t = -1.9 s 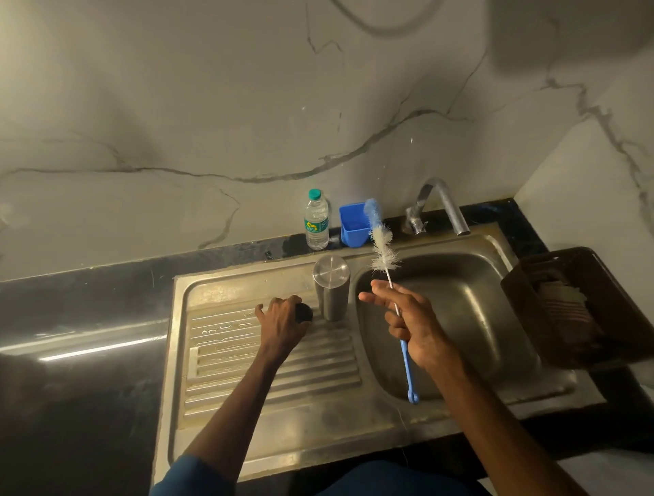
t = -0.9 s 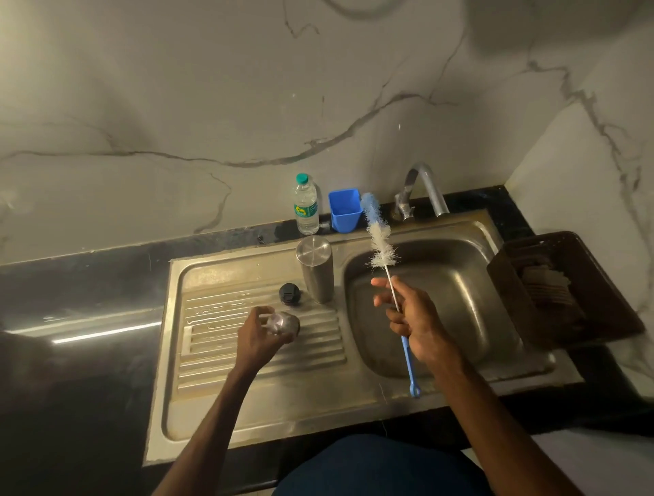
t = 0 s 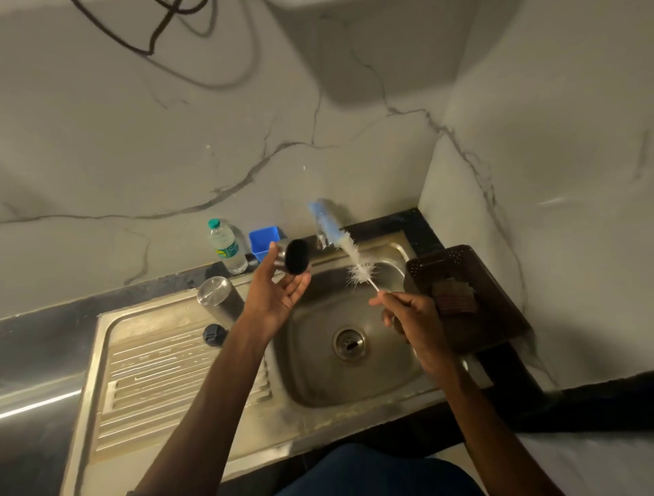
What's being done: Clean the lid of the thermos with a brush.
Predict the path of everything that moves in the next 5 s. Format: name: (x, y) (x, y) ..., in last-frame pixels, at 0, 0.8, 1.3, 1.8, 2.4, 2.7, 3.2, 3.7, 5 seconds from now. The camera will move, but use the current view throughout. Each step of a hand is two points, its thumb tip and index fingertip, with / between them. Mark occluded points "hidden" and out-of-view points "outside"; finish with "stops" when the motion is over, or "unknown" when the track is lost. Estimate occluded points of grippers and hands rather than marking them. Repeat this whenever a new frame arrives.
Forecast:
blue and white bottle brush: (374, 286) (368, 284) (364, 283) (368, 274) (366, 281) (372, 269) (375, 256) (374, 255) (372, 264)
steel thermos cup lid: (292, 257) (275, 232) (269, 233) (284, 245) (276, 243) (281, 247) (283, 246) (283, 242) (269, 231)
left hand: (281, 248)/(292, 258) (265, 223)/(270, 233) (265, 222)/(270, 234) (281, 235)/(285, 244) (268, 232)/(272, 242) (276, 234)/(276, 246) (278, 232)/(281, 240) (276, 228)/(277, 238) (264, 219)/(268, 225)
right hand: (384, 291)/(373, 300) (380, 288)/(383, 301) (371, 284)/(374, 305) (376, 272)/(377, 289) (371, 280)/(374, 294) (378, 267)/(381, 278) (381, 253)/(383, 248) (383, 252)/(386, 249) (378, 262)/(381, 272)

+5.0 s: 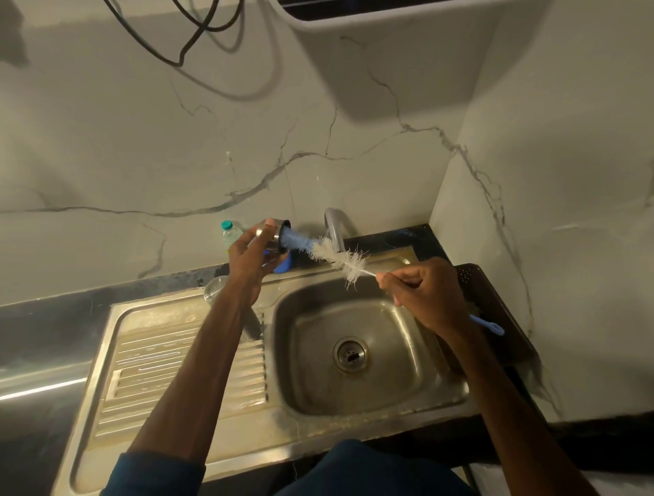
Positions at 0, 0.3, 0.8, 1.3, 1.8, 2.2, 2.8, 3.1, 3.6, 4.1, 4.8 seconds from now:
blue and white bottle brush: (373, 275) (377, 268) (386, 265) (395, 261) (398, 264) (387, 270) (384, 278) (385, 276) (385, 279) (391, 273) (403, 267)
steel thermos cup lid: (277, 236) (282, 240) (282, 246) (287, 242) (288, 228) (295, 221) (286, 212) (288, 212) (286, 218) (291, 221) (270, 217)
left hand: (273, 224)/(277, 230) (278, 226)/(281, 232) (282, 231)/(284, 234) (283, 226)/(288, 232) (276, 213)/(285, 224) (280, 205)/(286, 220) (275, 198)/(286, 214) (281, 199)/(292, 211) (286, 206)/(287, 213) (295, 214)/(286, 206) (272, 210)/(272, 216)
right hand: (379, 273)/(381, 283) (386, 267)/(387, 277) (394, 262)/(396, 269) (407, 259)/(408, 265) (408, 264)/(410, 277) (396, 273)/(397, 279) (390, 277)/(393, 293) (391, 273)/(394, 293) (393, 278)/(399, 306) (401, 270)/(404, 299) (412, 272)/(412, 295)

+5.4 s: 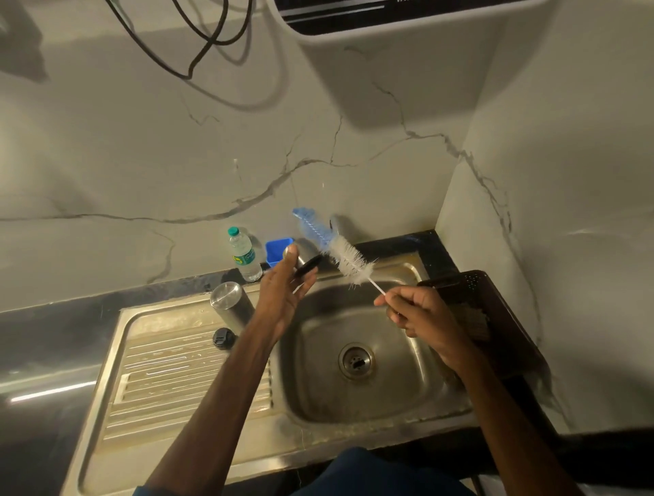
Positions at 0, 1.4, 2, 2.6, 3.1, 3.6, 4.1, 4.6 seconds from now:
blue and white bottle brush: (376, 286) (360, 293) (366, 291) (368, 273) (363, 278) (366, 282) (366, 281) (371, 289)
steel thermos cup lid: (302, 262) (304, 263) (297, 251) (322, 252) (315, 250) (310, 245) (312, 235) (303, 231)
left hand: (297, 252)/(302, 263) (305, 253)/(312, 254) (300, 243)/(307, 244) (325, 247)/(329, 241) (311, 239)/(324, 239) (319, 234)/(318, 227) (300, 230)/(311, 225) (311, 221)/(309, 217)
right hand: (389, 297)/(378, 304) (374, 309)/(361, 303) (378, 303)/(365, 298) (380, 288)/(367, 283) (375, 293)/(362, 290) (377, 298)/(363, 296) (377, 297)/(363, 295) (383, 304)/(368, 305)

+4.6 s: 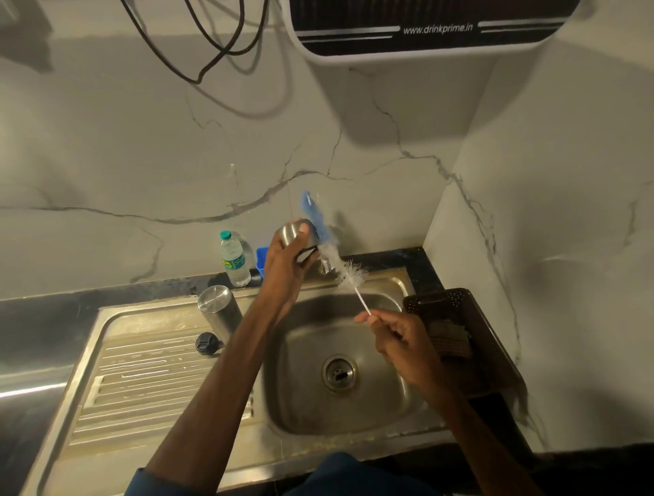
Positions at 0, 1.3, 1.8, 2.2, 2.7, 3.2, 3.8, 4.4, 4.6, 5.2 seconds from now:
blue and white bottle brush: (362, 300) (361, 294) (362, 294) (359, 294) (354, 295) (349, 288) (355, 302) (357, 284) (356, 306) (351, 287)
steel thermos cup lid: (298, 238) (309, 245) (306, 243) (308, 246) (301, 243) (300, 254) (295, 252) (315, 261) (290, 248) (306, 260)
left hand: (307, 230)/(305, 226) (310, 238)/(319, 237) (290, 233)/(307, 235) (309, 242)/(316, 244) (284, 240)/(305, 242) (283, 243)/(308, 244) (292, 243)/(300, 243) (316, 253)/(315, 245) (292, 240)/(290, 238) (287, 245)/(311, 250)
right hand: (372, 315)/(358, 315) (371, 311)/(357, 311) (372, 312)/(357, 311) (368, 310)/(353, 311) (365, 313)/(349, 314) (361, 305)/(346, 308) (367, 322)/(354, 319) (366, 300)/(355, 298) (368, 322)/(354, 322) (361, 302)/(348, 304)

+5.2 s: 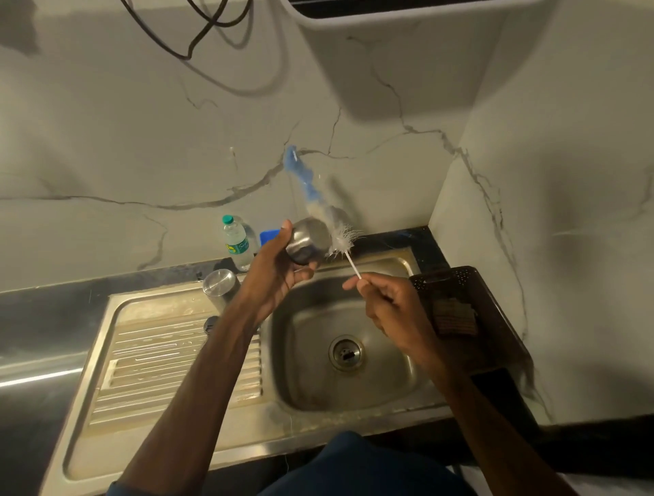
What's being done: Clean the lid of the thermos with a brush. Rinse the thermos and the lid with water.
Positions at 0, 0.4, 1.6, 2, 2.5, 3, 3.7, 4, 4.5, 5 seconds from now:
blue and white bottle brush: (354, 266) (333, 273) (240, 281) (240, 287) (242, 290) (249, 289) (274, 285) (288, 275) (309, 212) (300, 195)
steel thermos cup lid: (308, 240) (293, 254) (166, 294) (178, 318) (187, 328) (192, 331) (181, 332) stops
left hand: (287, 225)/(312, 231) (280, 243)/(300, 247) (181, 304)/(162, 282) (187, 331)/(175, 306) (187, 348)/(188, 319) (196, 343)/(189, 322) (189, 332)/(173, 311) (188, 307)/(180, 290) (227, 273)/(227, 260) (235, 275)/(232, 267)
right hand: (364, 281)/(351, 283) (346, 288)/(332, 291) (250, 292)/(240, 298) (249, 298)/(238, 304) (252, 302)/(243, 308) (258, 302)/(248, 307) (283, 298)/(271, 301) (295, 286)/(291, 282) (309, 208)/(316, 202) (302, 193)/(299, 181)

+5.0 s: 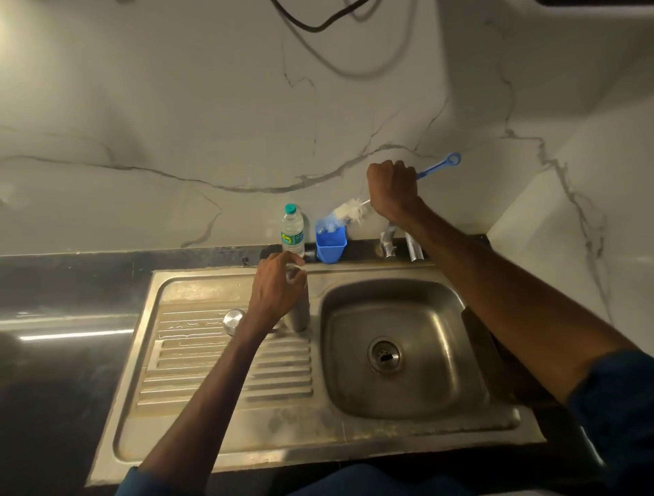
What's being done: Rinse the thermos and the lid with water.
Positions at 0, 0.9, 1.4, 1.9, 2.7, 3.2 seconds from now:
blue and white bottle brush: (383, 194) (376, 218) (378, 227) (380, 234) stops
steel thermos body: (296, 301) (297, 296) (297, 297) (297, 296) (294, 294) (355, 315)
left hand: (304, 274)/(300, 264) (318, 293)/(296, 264) (318, 295)/(294, 264) (319, 297)/(293, 263) (310, 300)/(284, 269) (346, 337)/(317, 311)
right hand: (385, 192)/(383, 178) (363, 222)/(357, 217) (367, 232)/(362, 225) (363, 238)/(357, 226) (338, 300)/(341, 302) (387, 298)/(383, 304)

